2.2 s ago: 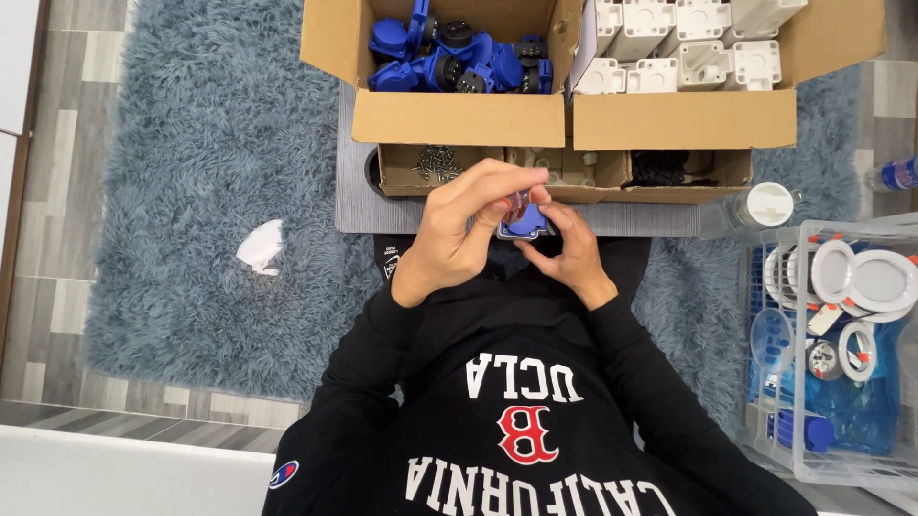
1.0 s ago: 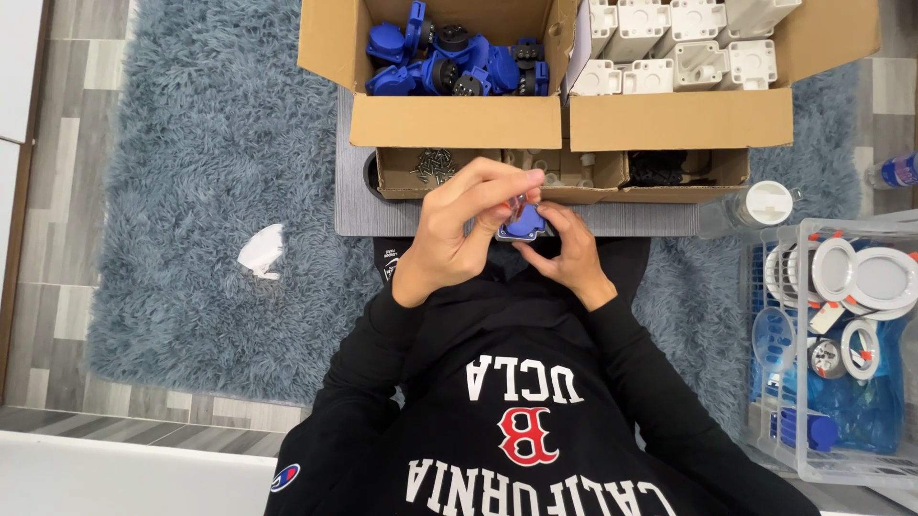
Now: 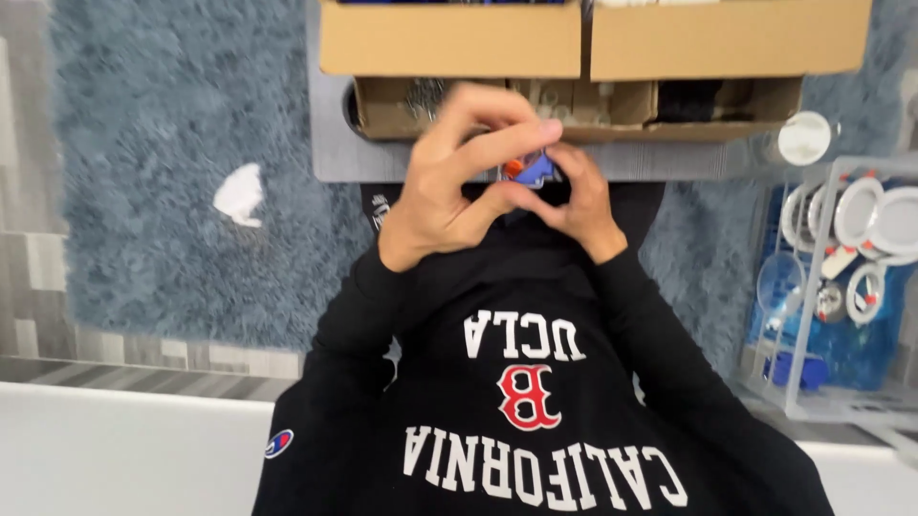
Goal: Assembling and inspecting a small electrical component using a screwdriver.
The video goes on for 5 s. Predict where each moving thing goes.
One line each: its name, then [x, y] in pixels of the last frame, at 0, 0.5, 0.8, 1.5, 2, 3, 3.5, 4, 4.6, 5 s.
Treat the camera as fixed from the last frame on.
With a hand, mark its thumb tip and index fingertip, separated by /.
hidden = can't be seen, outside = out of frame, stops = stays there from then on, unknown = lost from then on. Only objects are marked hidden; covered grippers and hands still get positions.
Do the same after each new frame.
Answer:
orange-handled screwdriver: [516, 165] [519, 160] [519, 160] [377, 106] [425, 97] [365, 160] [394, 245] [408, 247] [407, 227] [403, 211]
small metal screw: hidden hidden hidden hidden hidden [458, 97] [535, 176] [570, 181] [551, 181] [555, 186]
left hand: [534, 195]/[551, 128] [546, 169]/[540, 119] [540, 187]/[544, 121] [402, 105]/[306, 94] [440, 104]/[385, 80] [388, 170]/[270, 208] [422, 257]/[266, 302] [426, 260]/[291, 279] [418, 239]/[283, 234] [416, 223]/[277, 201]
right hand: [518, 194]/[551, 149] [526, 188]/[549, 154] [522, 189]/[551, 154] [521, 188]/[553, 153] [517, 185]/[553, 151] [527, 185]/[568, 149] [529, 176]/[536, 152] [561, 179]/[565, 170] [556, 182]/[563, 175] [556, 189]/[568, 180]

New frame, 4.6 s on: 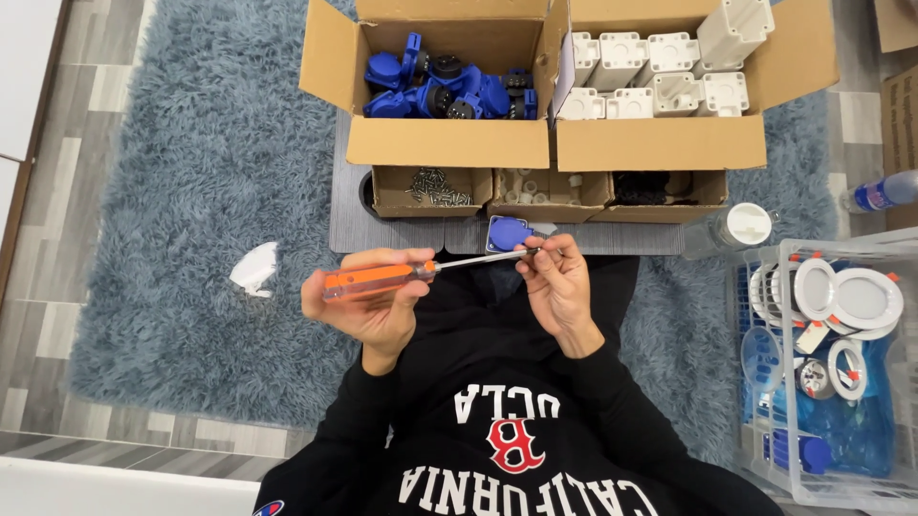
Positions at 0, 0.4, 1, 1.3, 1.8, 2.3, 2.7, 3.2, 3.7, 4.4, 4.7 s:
orange-handled screwdriver: [413, 272] [410, 260] [387, 220] [409, 208] [469, 191] [481, 182] [483, 179] [490, 184] [494, 182] [498, 189] [491, 190]
small metal screw: [535, 251] [539, 254] [472, 216] [471, 219] [481, 222] [492, 225] [493, 228] [494, 231] [494, 231] hidden hidden
left hand: [421, 284]/[315, 272] [420, 272]/[312, 248] [416, 226]/[311, 196] [439, 217]/[368, 180] [502, 213]/[476, 165] [495, 190]/[503, 146] [497, 184]/[500, 137] [515, 195]/[510, 143] [497, 181]/[513, 145] [504, 191]/[524, 160] [510, 198]/[516, 158]
right hand: [540, 251]/[544, 245] [539, 257]/[549, 249] [481, 243]/[508, 237] [497, 252]/[514, 246] stops

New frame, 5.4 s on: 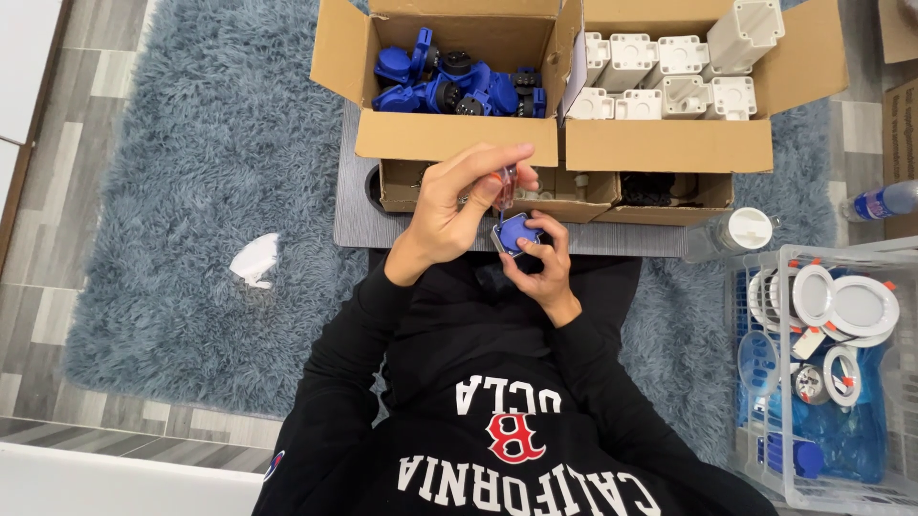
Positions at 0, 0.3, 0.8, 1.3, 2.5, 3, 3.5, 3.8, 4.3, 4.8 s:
orange-handled screwdriver: hidden [514, 181] [522, 185] [518, 186] [521, 175] [534, 169] [516, 176] [512, 177] [520, 175] [507, 172]
left hand: [503, 179]/[532, 150] [519, 187]/[528, 146] [509, 181]/[536, 149] [504, 184]/[542, 157] [532, 191]/[530, 140] [527, 188]/[532, 141] [526, 189]/[547, 149] [534, 206]/[537, 147] [531, 195]/[534, 142] [530, 191]/[536, 142]

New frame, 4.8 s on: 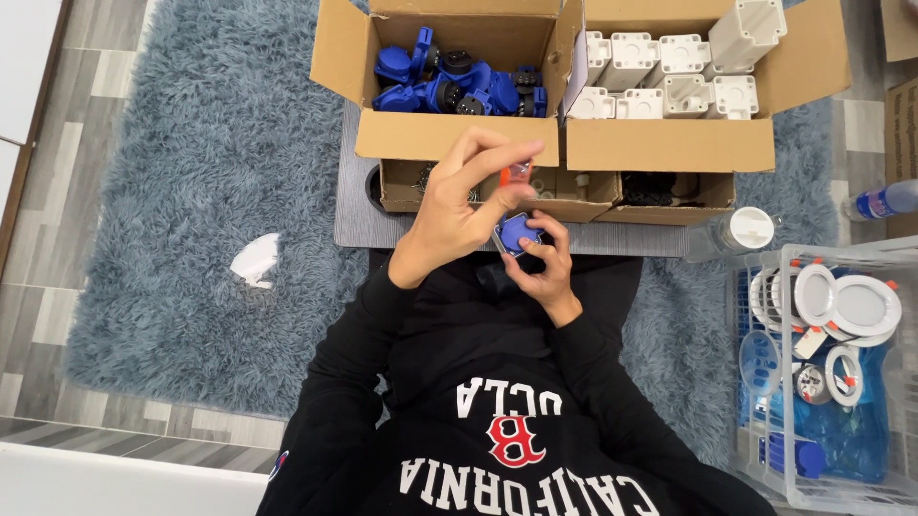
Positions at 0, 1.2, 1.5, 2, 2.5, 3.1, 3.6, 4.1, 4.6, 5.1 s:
orange-handled screwdriver: [516, 176] [534, 187] [551, 176] [556, 345] [539, 341] [521, 310] stops
white socket with blue cap: [518, 234] [519, 238] [519, 236] [518, 236] [520, 235] [517, 251] [503, 262] [497, 255] [515, 272] [508, 274]
left hand: [533, 191]/[539, 142] [543, 226]/[537, 144] [527, 193]/[528, 132] [549, 358]/[576, 326] [549, 359]/[546, 340] [492, 266]/[505, 256] [483, 259]/[505, 250] [489, 269]/[483, 236] [499, 276]/[506, 238] [513, 308]/[511, 245]
right hand: [502, 254]/[521, 239] [504, 253]/[523, 240] [502, 255]/[521, 241] [504, 257]/[521, 241] [506, 251]/[537, 219] [506, 267]/[532, 232] [497, 284]/[516, 248] [525, 268]/[532, 231] [505, 296]/[517, 251] [538, 268]/[516, 248]

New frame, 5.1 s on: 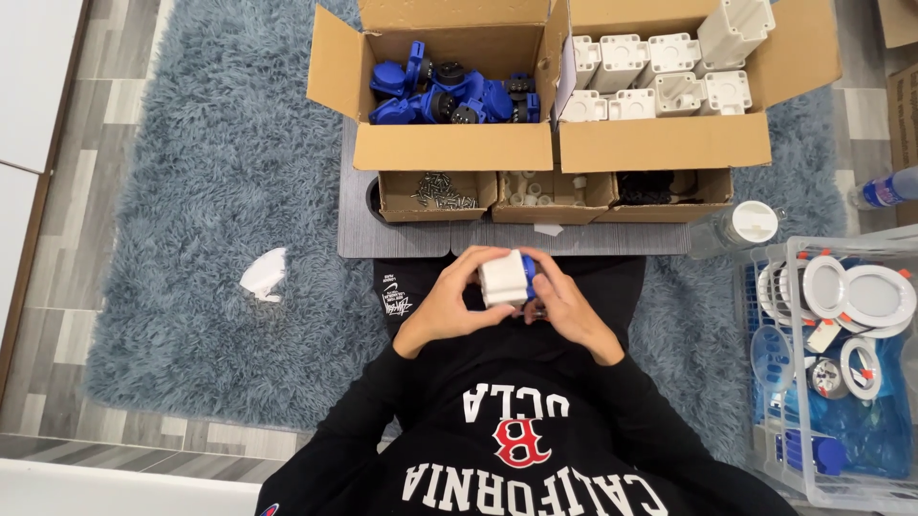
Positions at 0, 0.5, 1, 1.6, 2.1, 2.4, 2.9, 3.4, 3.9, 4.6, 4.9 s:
left hand: [513, 311]/[508, 249] [491, 280]/[506, 253] [512, 311]/[500, 239] [507, 294]/[499, 240] [495, 273]/[508, 248] [508, 296]/[501, 248] [495, 276]/[504, 247] [512, 304]/[501, 242] [506, 293]/[506, 245] [509, 310]/[499, 239] [496, 277]/[510, 251]
right hand: [536, 270]/[515, 251] [510, 305]/[517, 252] [518, 280]/[522, 241] [515, 297]/[520, 238] [510, 305]/[516, 251] [521, 286]/[523, 236] [512, 302]/[519, 246] [533, 270]/[521, 252] [517, 298]/[526, 243] [520, 282]/[525, 234] [513, 302]/[515, 255]

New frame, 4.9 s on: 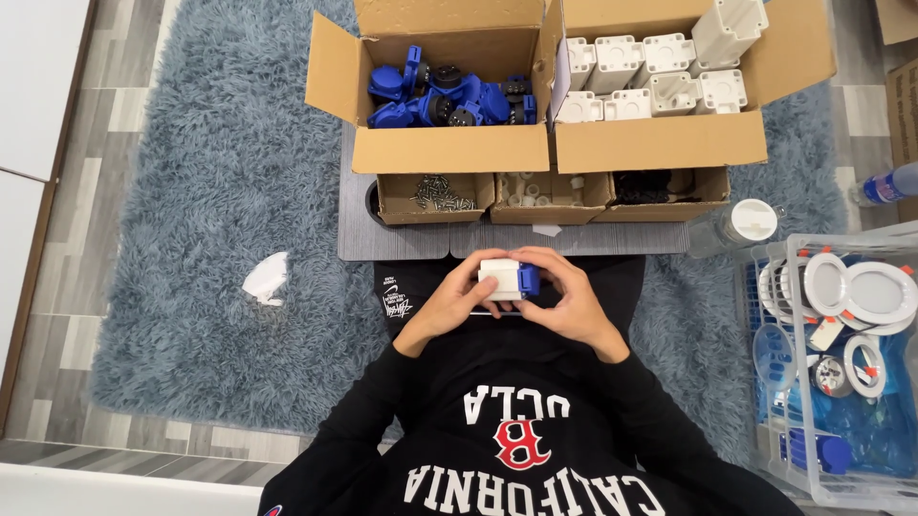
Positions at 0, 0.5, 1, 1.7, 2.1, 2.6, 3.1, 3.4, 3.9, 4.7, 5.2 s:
left hand: [495, 278]/[509, 253] [510, 310]/[501, 243] [497, 284]/[500, 246] [488, 272]/[498, 244] [504, 298]/[493, 243] [493, 273]/[505, 250] [510, 304]/[505, 253] [508, 299]/[496, 240] [499, 290]/[493, 241] [489, 269]/[504, 248] [506, 295]/[501, 251]
right hand: [512, 304]/[513, 256] [520, 280]/[519, 245] [511, 304]/[509, 254] [512, 300]/[515, 247] [522, 279]/[520, 234] [511, 302]/[512, 251] [523, 275]/[520, 239] [513, 297]/[519, 241] [512, 292]/[519, 235] [512, 298]/[520, 241] [516, 287]/[520, 239]

